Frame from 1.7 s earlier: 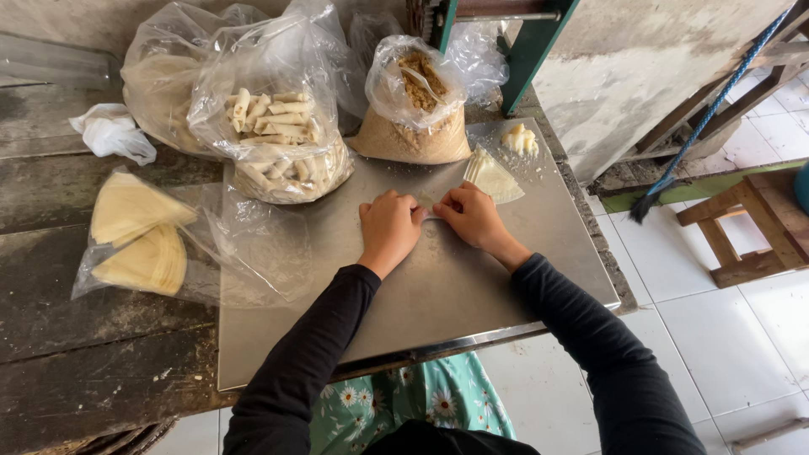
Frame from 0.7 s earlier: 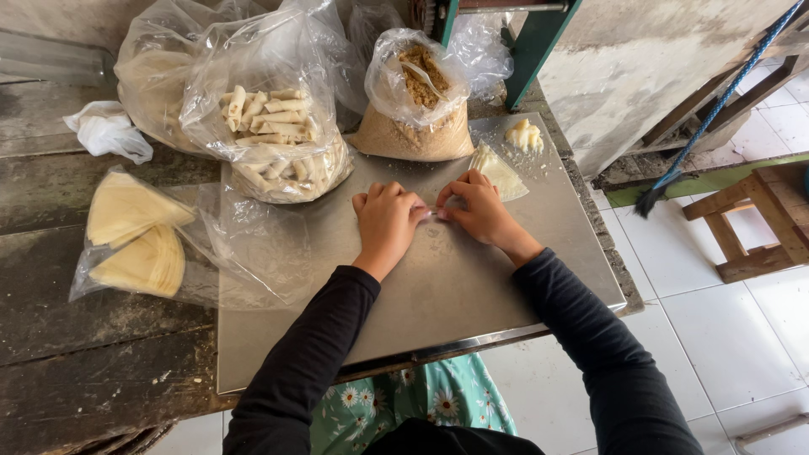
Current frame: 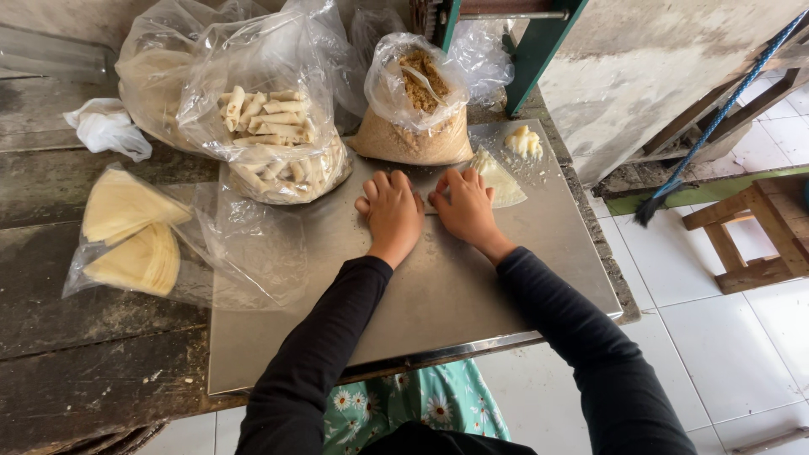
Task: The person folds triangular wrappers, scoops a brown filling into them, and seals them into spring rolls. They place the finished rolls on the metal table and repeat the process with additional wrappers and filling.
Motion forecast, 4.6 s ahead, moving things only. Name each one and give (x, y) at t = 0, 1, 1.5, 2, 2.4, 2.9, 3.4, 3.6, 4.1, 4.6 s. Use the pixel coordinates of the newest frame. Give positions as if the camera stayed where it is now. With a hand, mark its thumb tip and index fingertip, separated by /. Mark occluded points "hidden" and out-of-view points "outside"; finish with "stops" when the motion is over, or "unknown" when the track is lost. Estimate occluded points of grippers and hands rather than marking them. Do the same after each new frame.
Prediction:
small rolled spring roll: (429, 207) (432, 172) (265, 62) hidden hidden hidden hidden hidden hidden hidden
triangular spring roll wrapper: hidden (483, 171) (500, 174) (435, 222) (443, 213) (441, 220) stops
small plastic spoon: (421, 80) (421, 80) (421, 80) (421, 80) (421, 80) (419, 64) (424, 61) (427, 68) (456, 73) (476, 197)
left hand: (415, 197)/(406, 186) (429, 179)/(439, 188) (264, 76)/(239, 77) (418, 209)/(409, 202) (428, 226)/(418, 225) (422, 221)/(417, 216) (419, 227)/(413, 215) (416, 225)/(413, 213) (419, 233)/(412, 215) (416, 236)/(408, 217)
right hand: (432, 197)/(442, 188) (475, 202)/(481, 201) (506, 160)/(509, 157) (433, 216)/(431, 213) (455, 117)/(471, 92) (437, 58)/(434, 58) (428, 43)/(428, 38) (440, 57)/(438, 55) (501, 57)/(488, 62) (522, 182)/(505, 184)

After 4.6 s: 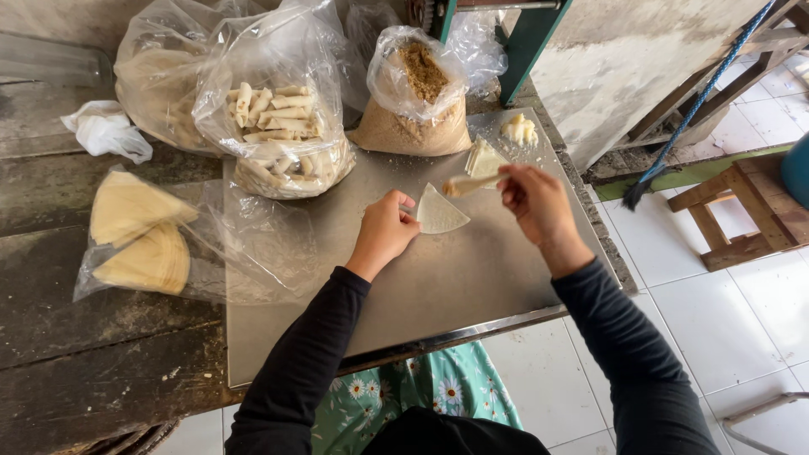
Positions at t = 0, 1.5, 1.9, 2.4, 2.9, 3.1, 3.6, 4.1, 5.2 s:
small plastic spoon: (474, 185) (483, 74) (428, 76) stops
left hand: (417, 224)/(409, 206) (419, 213)/(415, 206) (429, 217)/(423, 216) (433, 221)/(427, 222) (438, 234)/(427, 225) (433, 231)/(428, 226) (424, 207)/(421, 204) (430, 214)/(421, 216) (426, 207)/(420, 206)
right hand: (520, 168)/(503, 171) (520, 106)/(512, 99) (462, 179)/(463, 175) (460, 217)/(471, 215) (440, 222)/(439, 214) (440, 229)/(437, 220) (431, 209)/(437, 205) (442, 217)/(444, 212) (439, 210)/(442, 203)

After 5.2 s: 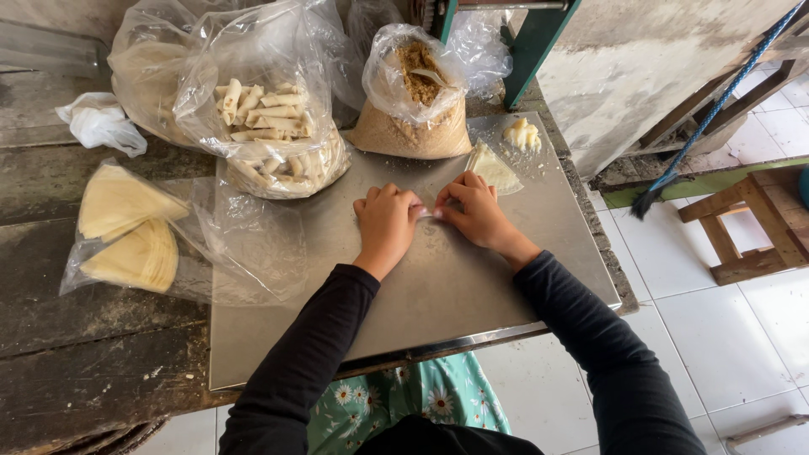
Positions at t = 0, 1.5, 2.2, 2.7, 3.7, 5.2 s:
triangular spring roll wrapper: (430, 214) (424, 176) (253, 117) stops
triangular spring roll wrapper: hidden hidden (487, 165) (454, 220) (446, 229) (440, 226)
left hand: (424, 211)/(418, 210) (422, 180)/(412, 179) (395, 151)/(381, 145) (425, 220)/(411, 217) (422, 236)/(416, 231) (415, 227)/(413, 218)
right hand: (438, 214)/(440, 207) (471, 190)/(477, 181) (495, 143)/(497, 141) (461, 180)/(461, 174) (490, 192)/(489, 186) (467, 38)/(455, 46)

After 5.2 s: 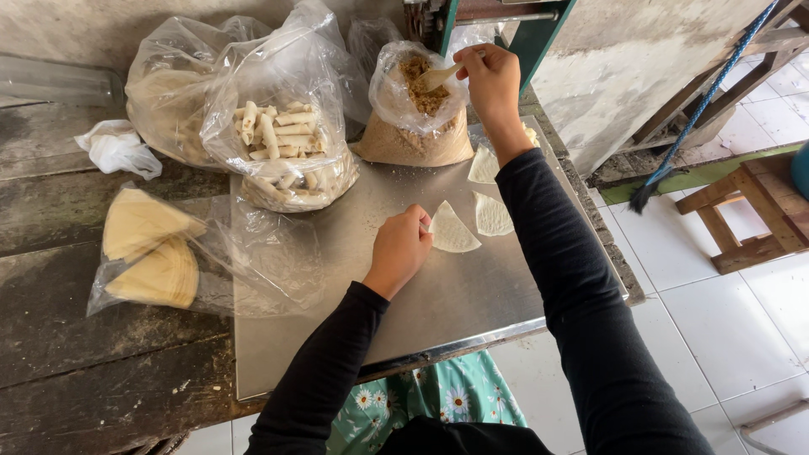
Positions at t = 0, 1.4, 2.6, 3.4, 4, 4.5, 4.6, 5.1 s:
small plastic spoon: (440, 77) (456, 245) (422, 92) stops
left hand: (426, 233)/(424, 224) (428, 237)/(426, 224) (440, 238)/(433, 227) (444, 240)/(437, 231) (441, 243)/(438, 242) (440, 234)/(438, 235) stops
right hand: (468, 52)/(457, 59) (478, 260)/(471, 251) (464, 200)/(461, 189) (457, 236)/(454, 230) (452, 259)/(452, 243) (450, 238)/(457, 233) (450, 237)/(457, 232) (453, 231)/(461, 228)

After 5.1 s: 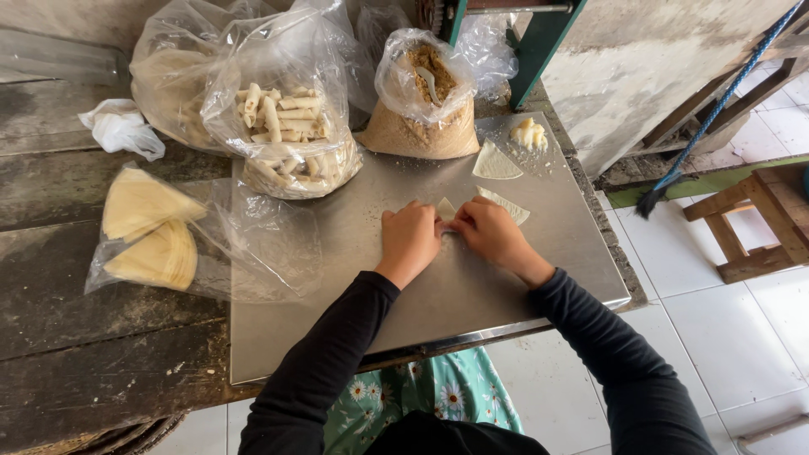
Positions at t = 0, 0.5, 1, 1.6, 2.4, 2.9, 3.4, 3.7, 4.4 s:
triangular spring roll wrapper: (446, 221) (446, 225) (448, 227) (451, 223) (440, 177) (352, 154) (226, 122) stops
triangular spring roll wrapper: (507, 207) (507, 207) (507, 207) (507, 207) (532, 233) (637, 248) (539, 225) (531, 248) (457, 220)
left hand: (444, 225)/(435, 226) (442, 225)/(439, 226) (443, 219)/(440, 218) (441, 222)/(431, 210) (441, 179)/(428, 180) (256, 100)/(222, 86) (468, 223)/(471, 220) (435, 218)/(424, 210) (433, 226)/(421, 220)
right hand: (453, 225)/(461, 222) (456, 230)/(459, 223) (457, 226)/(460, 218) (460, 211)/(464, 199) (485, 230)/(486, 219) (486, 194)/(489, 189) (496, 216)/(505, 208) (466, 220)/(467, 219) (435, 110)/(437, 82)

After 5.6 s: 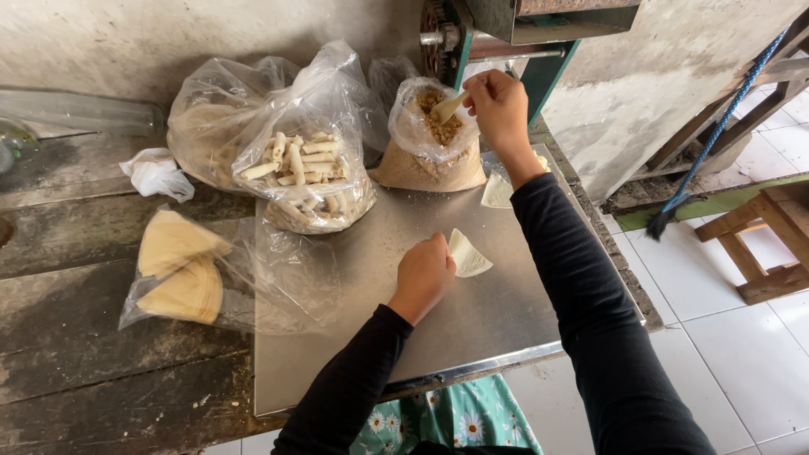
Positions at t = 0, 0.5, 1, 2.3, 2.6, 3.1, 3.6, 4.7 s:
small plastic spoon: (450, 106) (488, 119) (486, 255) (447, 119) stops
left hand: (450, 257)/(443, 256) (447, 262)/(445, 255) (447, 266)/(444, 254) (457, 266)/(447, 256) (459, 266)/(450, 263) (460, 266)/(453, 262) (460, 267)/(453, 262) (467, 265)/(454, 265)
right hand: (474, 79)/(466, 87) (530, 102)/(516, 108) (520, 249)/(508, 248) (477, 158)/(478, 145) (488, 260)/(496, 251) (476, 269)/(480, 261) (472, 276)/(464, 263) (464, 259)/(467, 253)

